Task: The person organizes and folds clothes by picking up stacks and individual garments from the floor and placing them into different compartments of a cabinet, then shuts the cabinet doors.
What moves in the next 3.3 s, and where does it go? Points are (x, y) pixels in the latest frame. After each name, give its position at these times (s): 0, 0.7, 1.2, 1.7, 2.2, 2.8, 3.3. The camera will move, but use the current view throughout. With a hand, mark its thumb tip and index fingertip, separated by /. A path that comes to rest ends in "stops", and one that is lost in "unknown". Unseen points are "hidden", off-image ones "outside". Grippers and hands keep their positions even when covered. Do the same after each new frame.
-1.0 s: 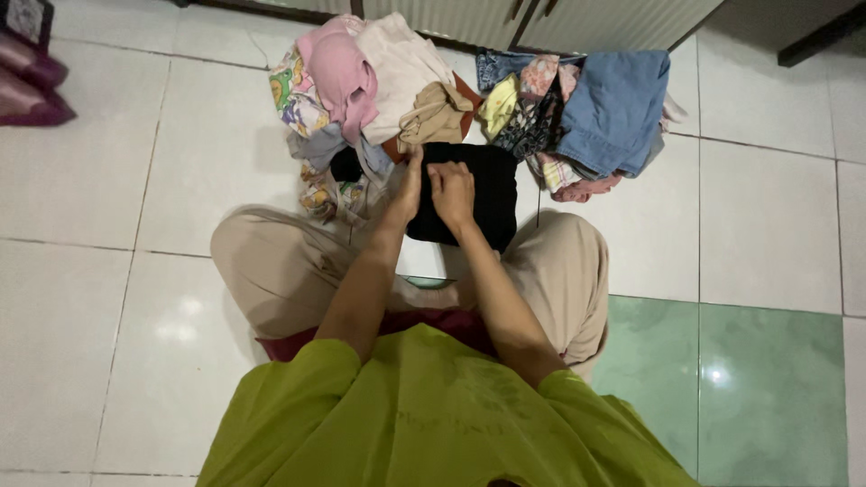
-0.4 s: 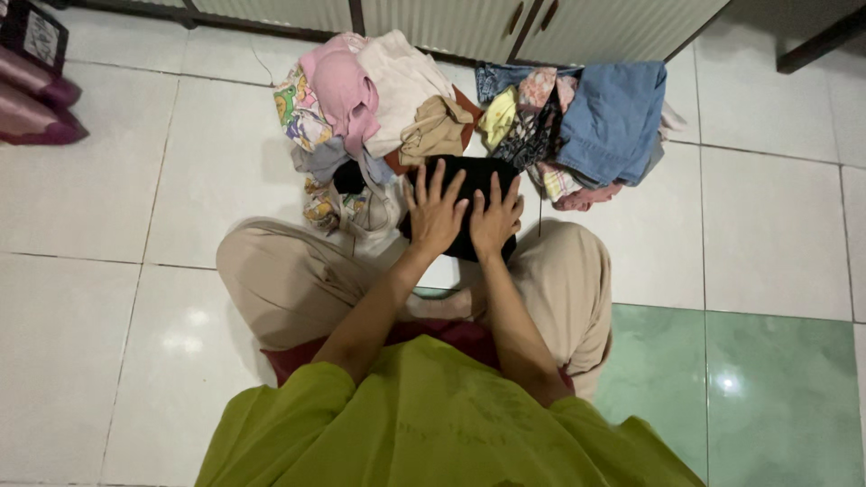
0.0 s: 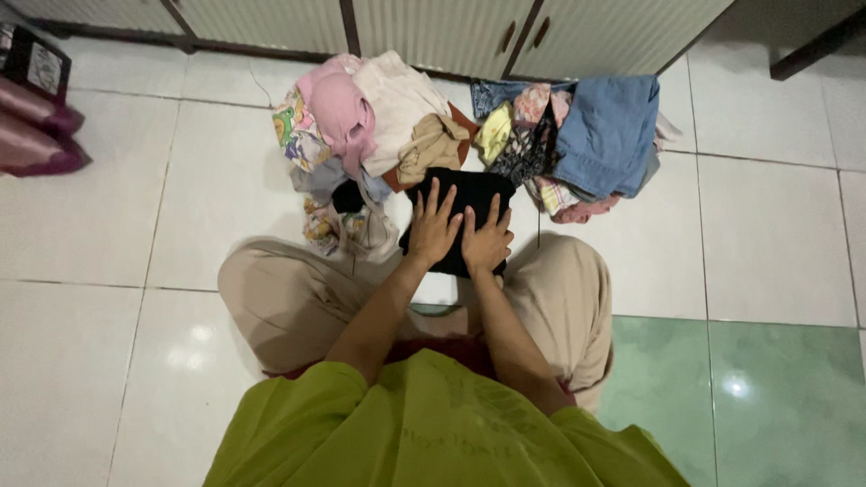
pink garment: (342, 115) (342, 115) (330, 126) (332, 115) (424, 160) (486, 241) (506, 262)
left hand: (461, 217)/(453, 186) (436, 218)/(430, 198) (333, 155)/(301, 148) (341, 134)/(300, 106) (388, 174)/(390, 128) (460, 228)/(484, 189) (511, 224)/(530, 204)
right hand: (467, 210)/(497, 195) (473, 212)/(496, 198) (411, 246)/(441, 205) (416, 251)/(448, 197) (455, 204)/(482, 172) (490, 283)/(498, 249) (545, 239)/(539, 228)

